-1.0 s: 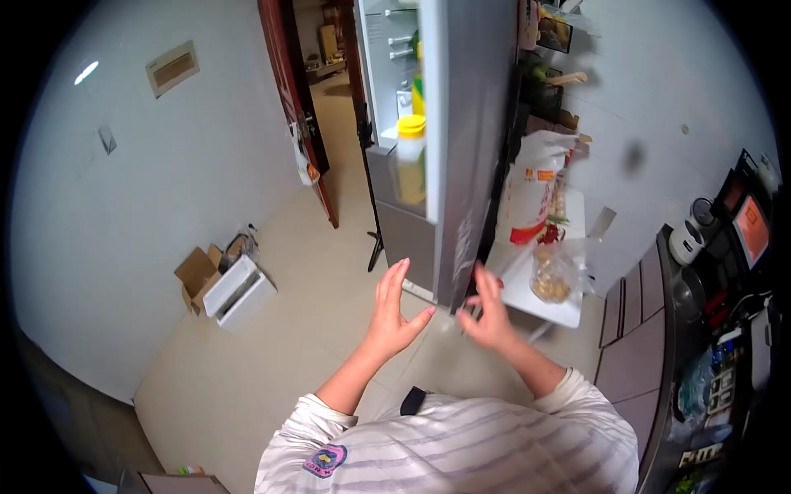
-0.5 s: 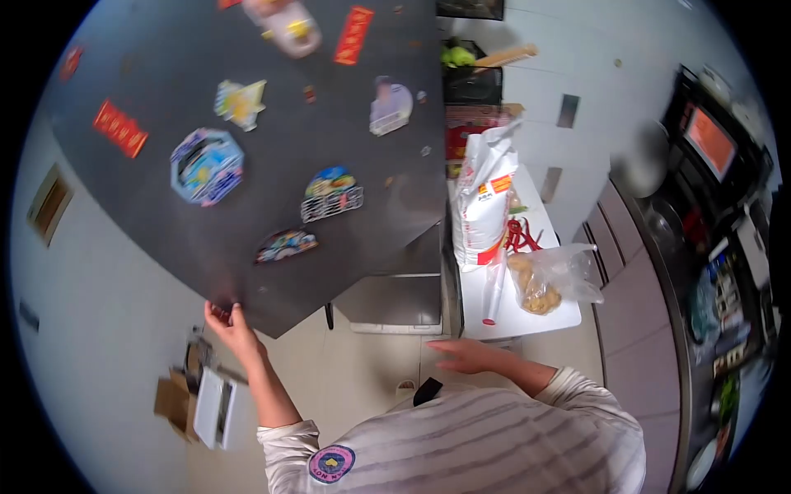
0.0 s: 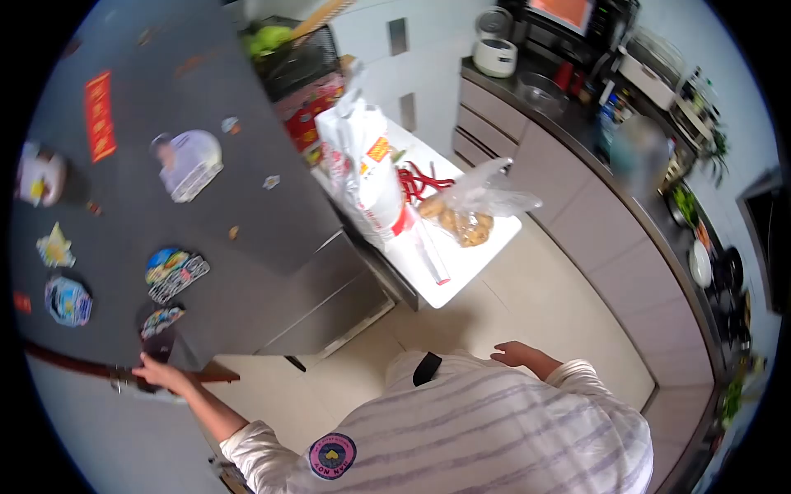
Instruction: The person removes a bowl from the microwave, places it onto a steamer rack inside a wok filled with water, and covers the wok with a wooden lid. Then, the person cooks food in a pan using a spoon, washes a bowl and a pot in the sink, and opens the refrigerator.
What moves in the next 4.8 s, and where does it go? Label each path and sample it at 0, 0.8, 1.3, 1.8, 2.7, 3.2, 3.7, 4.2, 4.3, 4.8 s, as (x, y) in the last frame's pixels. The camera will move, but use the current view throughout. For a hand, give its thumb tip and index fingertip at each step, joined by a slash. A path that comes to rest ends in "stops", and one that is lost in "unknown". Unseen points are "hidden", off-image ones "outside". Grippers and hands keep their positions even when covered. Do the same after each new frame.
gray refrigerator door with magnets: (148, 198) (180, 251) stops
left hand: (139, 353)/(138, 359) (450, 356)/(438, 348) (593, 317)/(586, 314) (654, 287)/(649, 286) (678, 301)/(673, 299) (673, 313)/(666, 311) (662, 336)/(652, 329) (580, 461)/(560, 464) (564, 477)/(545, 480) outside
right hand: (491, 356)/(496, 347) (582, 409)/(578, 420) (643, 395)/(633, 403) (729, 309)/(721, 307) (742, 301)/(738, 301) (741, 304)/(733, 302) (698, 323)/(694, 326) (626, 369)/(625, 364) (608, 376)/(607, 369) (426, 411)/(416, 400)

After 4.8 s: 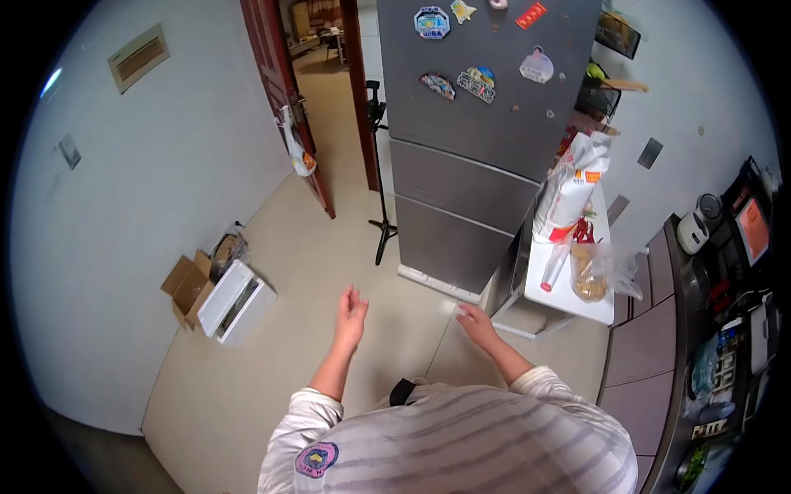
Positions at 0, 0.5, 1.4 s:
gray refrigerator door with magnets: (482, 72) (482, 54) (615, 171)
left hand: (362, 302)/(349, 287) (388, 88)/(379, 75) (356, 112)/(363, 95)
right hand: (458, 320)/(461, 310) (428, 217)/(427, 216) (422, 227)/(426, 229)

